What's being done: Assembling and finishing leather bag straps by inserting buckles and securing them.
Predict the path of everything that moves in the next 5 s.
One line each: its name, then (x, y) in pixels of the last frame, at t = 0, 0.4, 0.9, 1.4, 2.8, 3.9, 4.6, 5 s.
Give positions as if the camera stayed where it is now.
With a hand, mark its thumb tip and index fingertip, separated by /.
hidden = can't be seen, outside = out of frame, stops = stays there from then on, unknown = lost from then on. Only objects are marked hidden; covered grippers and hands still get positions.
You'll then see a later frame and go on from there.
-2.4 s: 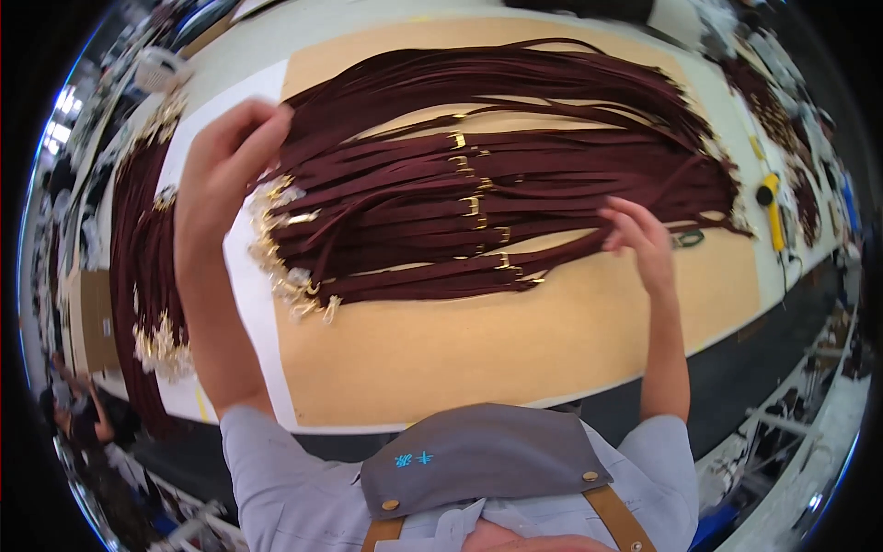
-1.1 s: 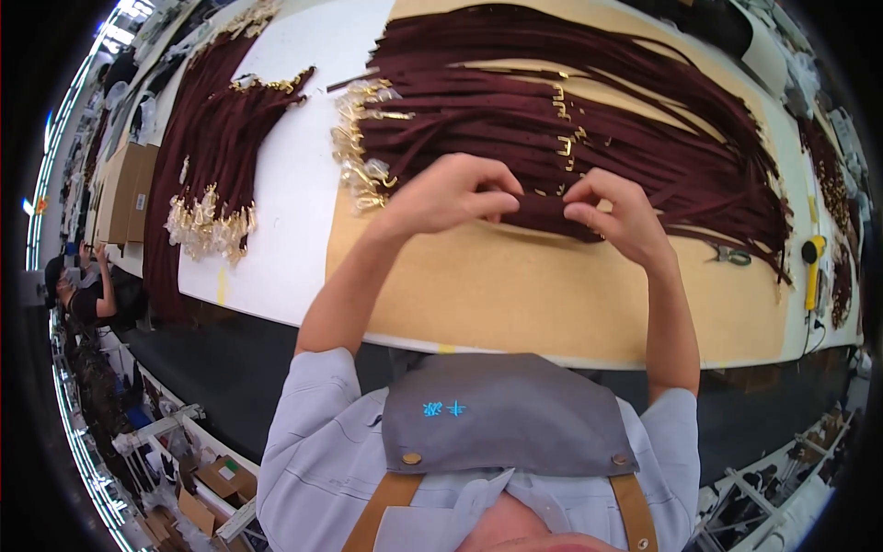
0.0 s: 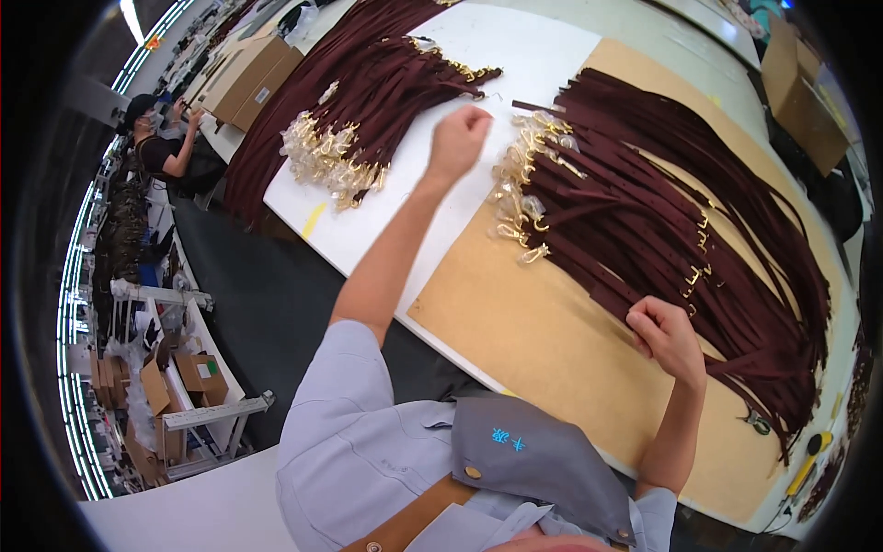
short burgundy strap with gold buckle and clasp: hidden (444, 79) outside (615, 250) (626, 277) (634, 302) (677, 327) (681, 332)
long burgundy strap with punched holes: (676, 348) (698, 348) (703, 326) (680, 330) (678, 328) (679, 350) (753, 381) (756, 402)
left hand: (488, 122)/(488, 124) (455, 87)/(456, 85) outside (630, 278)/(668, 264) (653, 316)/(677, 292) (653, 340)/(682, 321) (708, 363)/(702, 338) (717, 369)/(720, 343)
right hand: (630, 313)/(632, 327) (636, 308)/(638, 320) (697, 295)/(691, 306) (689, 311)/(681, 314) (667, 317)/(652, 329) (673, 331)/(648, 342) (815, 411)/(795, 383) (769, 392)/(752, 376)

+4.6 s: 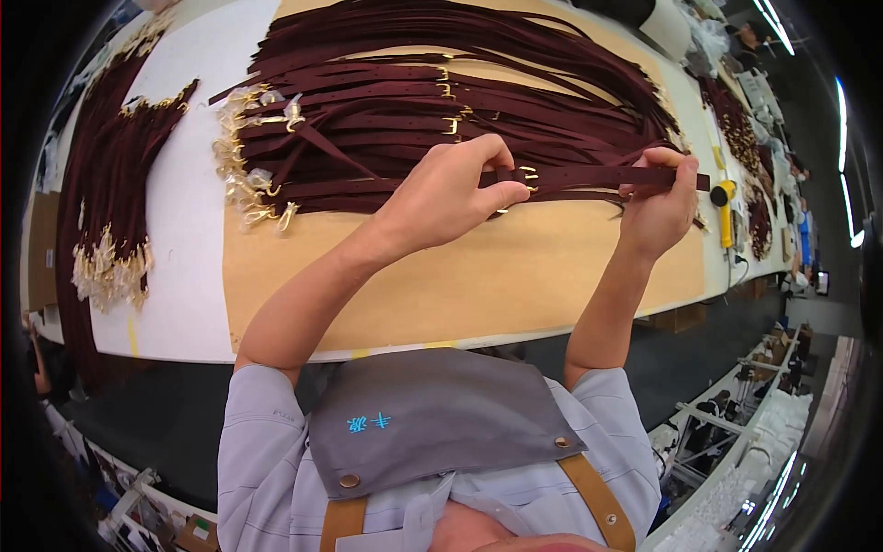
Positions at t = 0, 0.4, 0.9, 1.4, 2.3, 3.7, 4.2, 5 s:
short burgundy strap with gold buckle and clasp: (462, 182) (475, 183) (470, 194) (459, 205) (402, 220) (399, 257) stops
long burgundy strap with punched holes: (593, 177) (615, 194) (597, 200) (573, 204) (438, 206) (509, 254) (493, 249) (495, 255)
left hand: (522, 192)/(500, 174) (542, 191)/(530, 166) (524, 210)/(528, 183) (517, 220)/(522, 192) (458, 230)/(461, 215) (453, 250)/(455, 256) (456, 252)/(460, 259) (454, 258)/(461, 267)
right hand: (697, 165)/(650, 152) (624, 177)/(592, 174) (636, 191)/(602, 183) (597, 201)/(590, 189) (487, 224)/(505, 237) (558, 273)/(538, 257) (489, 240)/(500, 240) (480, 255)/(486, 251)

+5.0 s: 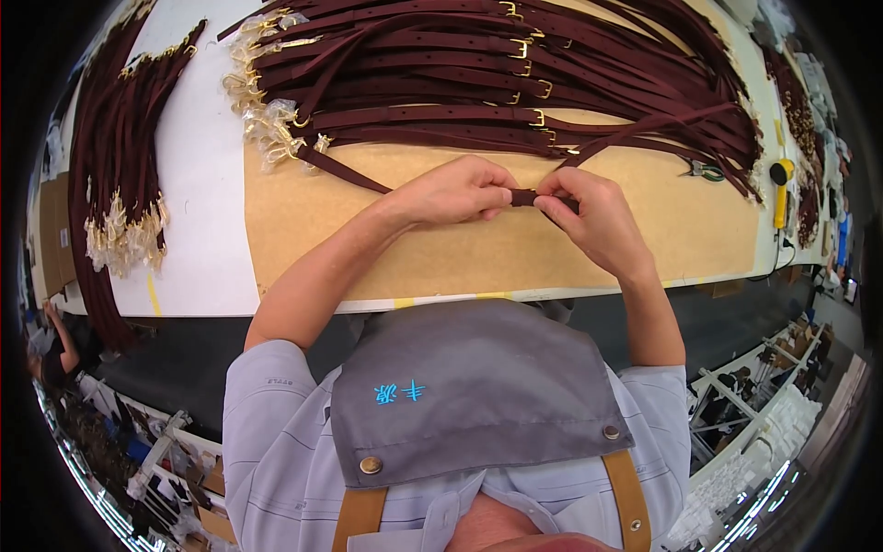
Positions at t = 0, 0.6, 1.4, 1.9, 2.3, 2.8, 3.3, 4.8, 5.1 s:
short burgundy strap with gold buckle and clasp: (448, 197) (436, 193) (443, 162) (433, 168) (464, 154) (431, 159) (478, 164) (446, 165) (505, 145)
long burgundy strap with punched holes: (559, 201) (549, 194) (541, 152) (565, 164) (565, 162) (566, 169) (580, 176) (571, 190) (604, 180)
green-handled pliers: (702, 170) (702, 170) (702, 170) (702, 170) (702, 170) (702, 170) (702, 170) (690, 244) (650, 161)
left hand: (512, 200)/(519, 209) (510, 203)/(513, 206) (475, 175)/(478, 150) (495, 183)/(497, 150) (407, 124)/(418, 103) (383, 99)/(428, 85) (431, 179)/(449, 145) (447, 168)/(444, 166) (506, 146)/(515, 141)
right hand: (543, 200)/(549, 196) (517, 190)/(529, 188) (532, 159)/(533, 176) (551, 167)/(542, 174) (578, 170)/(578, 182) (634, 184)/(632, 190) (620, 189)/(613, 193) (689, 229)/(679, 239) (636, 160)/(640, 136)

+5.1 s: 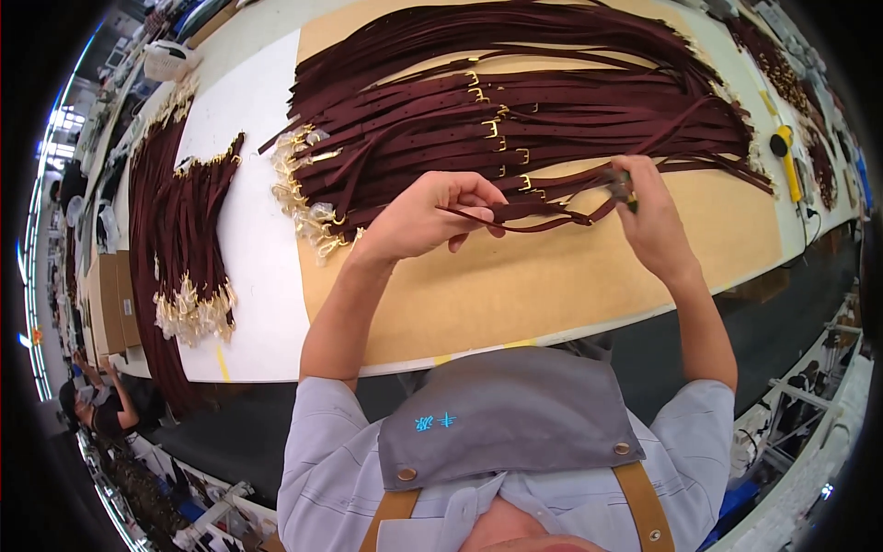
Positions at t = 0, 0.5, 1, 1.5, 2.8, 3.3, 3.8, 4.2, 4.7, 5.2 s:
short burgundy strap with gold buckle and clasp: (494, 213) (480, 207) (487, 210) (495, 216) (466, 217) (465, 227) (475, 236) (481, 239) stops
long burgundy strap with punched holes: (582, 219) (564, 216) (559, 217) (571, 219) (548, 202) (540, 210) (542, 219) (538, 226) (541, 230) (532, 223)
green-handled pliers: (622, 189) (547, 192) (556, 200) (602, 200) (652, 214) stops
left hand: (494, 213)/(503, 207) (493, 210)/(503, 202) (508, 211)/(508, 204) (502, 219)/(503, 215) (457, 213)/(464, 204) (476, 228)/(479, 219) (487, 233)/(491, 227) (491, 236)/(495, 231) (494, 240)/(500, 238) (497, 238)/(503, 233)
right hand: (616, 192)/(615, 169) (595, 179)/(585, 134) (582, 194)/(592, 182) (629, 197)/(632, 184) (561, 206)/(561, 201) (509, 213)/(514, 203) (527, 221)/(537, 219) (518, 231)/(526, 226) (521, 239)/(526, 235) (513, 226)/(521, 227)

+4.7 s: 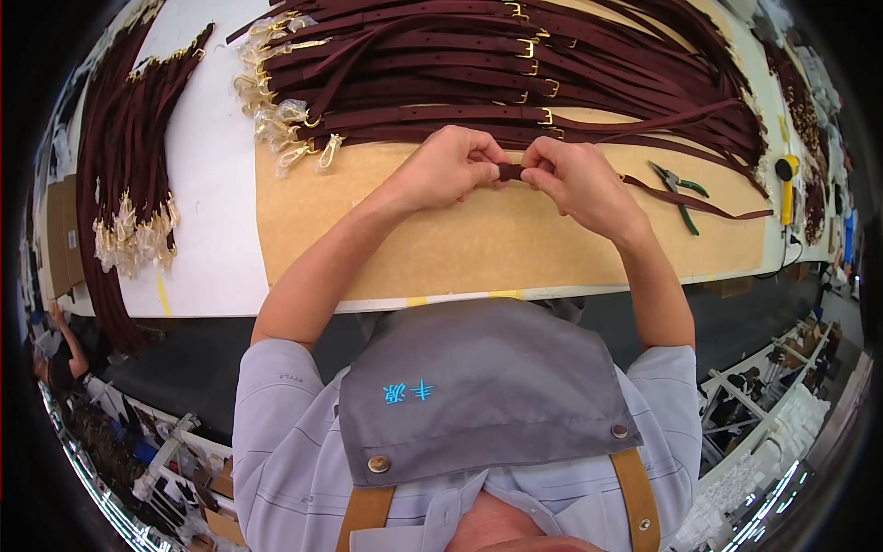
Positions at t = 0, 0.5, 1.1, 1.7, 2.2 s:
short burgundy strap with gold buckle and clasp: (486, 172) (485, 166) (504, 148) (484, 163) (525, 105)
long burgundy strap with punched holes: (552, 172) (542, 162) (563, 156) (558, 158) (596, 155)
left hand: (496, 171)/(502, 170) (499, 170)/(505, 166) (502, 165)/(502, 150) (497, 171)/(495, 155) (514, 119)/(521, 110)
right hand: (530, 177)/(534, 174) (520, 160)/(527, 163) (521, 143)/(527, 149) (511, 159)/(514, 159) (556, 126)/(543, 129)

